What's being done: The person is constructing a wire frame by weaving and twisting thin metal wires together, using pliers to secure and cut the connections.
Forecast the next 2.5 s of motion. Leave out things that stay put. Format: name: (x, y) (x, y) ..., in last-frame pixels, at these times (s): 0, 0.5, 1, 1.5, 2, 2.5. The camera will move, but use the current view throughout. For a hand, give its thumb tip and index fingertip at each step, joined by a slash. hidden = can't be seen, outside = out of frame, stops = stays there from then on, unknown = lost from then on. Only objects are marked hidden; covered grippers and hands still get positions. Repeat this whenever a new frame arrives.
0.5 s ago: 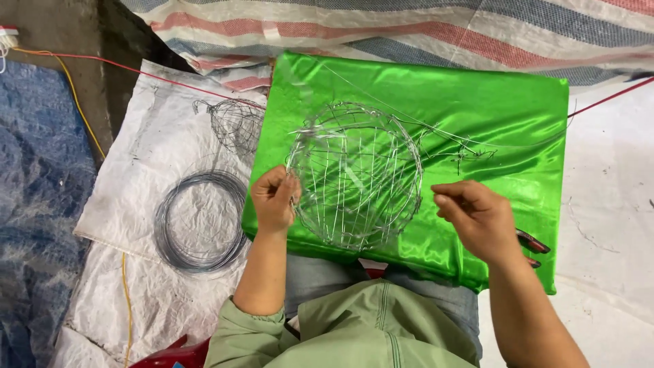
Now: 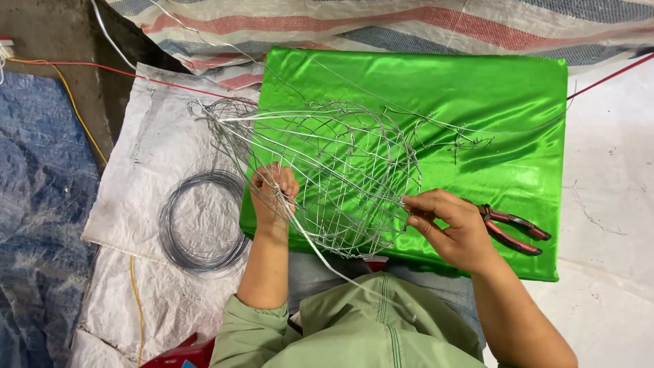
woven silver wire frame: (337, 174) (337, 182) (339, 187) (338, 186) (344, 178) (340, 180)
left hand: (271, 172)/(272, 185) (276, 170)/(277, 183) (275, 177)/(276, 190) (274, 177)/(277, 191) (273, 169)/(278, 187) (280, 161)/(284, 175)
right hand: (410, 217)/(403, 200) (403, 223)/(396, 222) (404, 222)/(397, 220) (402, 218)/(397, 215) (424, 211)/(424, 189) (403, 228)/(404, 213)

